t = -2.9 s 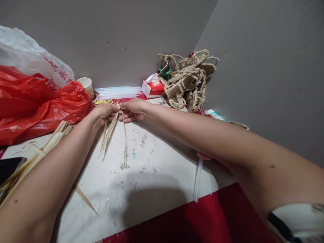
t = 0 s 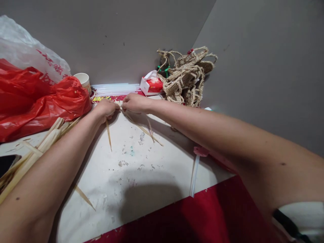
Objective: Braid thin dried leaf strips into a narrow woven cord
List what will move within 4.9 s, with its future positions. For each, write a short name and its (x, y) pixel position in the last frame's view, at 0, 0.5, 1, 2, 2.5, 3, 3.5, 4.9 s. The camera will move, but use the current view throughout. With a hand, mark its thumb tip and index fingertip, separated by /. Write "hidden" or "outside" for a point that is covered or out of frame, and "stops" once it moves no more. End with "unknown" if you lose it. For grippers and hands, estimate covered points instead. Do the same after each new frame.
partly braided dried leaf cord: (121, 109) (115, 112) (116, 108) (120, 108) (121, 108) (121, 109) (122, 110) (114, 109)
right hand: (124, 108)/(124, 112) (114, 123)/(124, 128) (117, 106)/(119, 111) (121, 108)/(123, 108) (119, 106)/(122, 106) (121, 108)/(121, 109) (123, 111)/(125, 113) unknown

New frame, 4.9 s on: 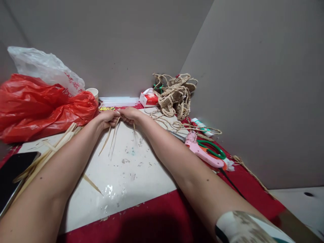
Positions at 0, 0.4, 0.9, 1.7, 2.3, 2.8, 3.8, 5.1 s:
partly braided dried leaf cord: (119, 117) (122, 118) (130, 122) (123, 117) (121, 119) (122, 121) (118, 116) (125, 117)
left hand: (122, 117)/(119, 116) (123, 119)/(118, 118) (126, 121)/(124, 122) (123, 117)/(123, 118) (122, 118)/(120, 121) (122, 119)/(121, 122) (120, 116)/(117, 119) (125, 116)/(122, 121)

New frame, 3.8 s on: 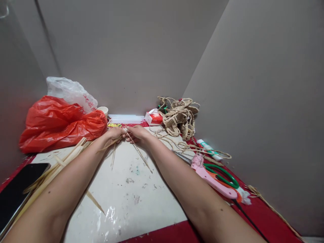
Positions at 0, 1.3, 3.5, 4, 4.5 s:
partly braided dried leaf cord: (126, 132) (132, 134) hidden (128, 137) (127, 139)
single dried leaf strip: hidden hidden hidden (64, 167) (125, 110)

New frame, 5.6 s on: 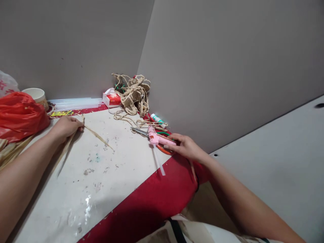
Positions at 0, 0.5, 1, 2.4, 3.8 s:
single dried leaf strip: (192, 169) (190, 152) hidden (101, 152) (102, 151)
pink hot glue gun: (159, 139) (170, 118) hidden (155, 125) (155, 125)
right hand: (164, 145)/(165, 143) (171, 123)/(170, 127) unknown

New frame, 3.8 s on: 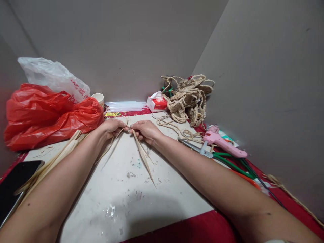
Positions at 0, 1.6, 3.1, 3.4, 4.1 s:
partly braided dried leaf cord: (127, 128) (128, 127) (133, 131) (141, 139) (130, 126)
single dried leaf strip: (143, 155) (111, 154) hidden hidden hidden
left hand: (127, 127)/(127, 127) (129, 127)/(127, 128) (133, 134)/(131, 132) (138, 135)/(136, 138) (130, 126)/(131, 128)
right hand: (131, 127)/(132, 128) (134, 118)/(134, 122) (127, 127)/(133, 124) (129, 126)/(133, 124) (131, 128)/(133, 128)

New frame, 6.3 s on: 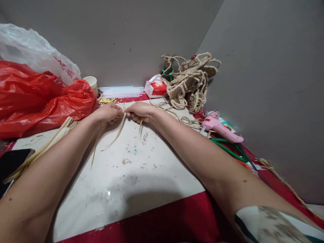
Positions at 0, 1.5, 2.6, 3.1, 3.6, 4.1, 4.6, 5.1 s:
left hand: (126, 116)/(123, 116) (125, 113)/(126, 117) (126, 114)/(120, 114) (126, 115)/(121, 116) (123, 115)/(118, 116) (80, 119)/(75, 121) (57, 143)/(53, 144) (62, 146)/(56, 149)

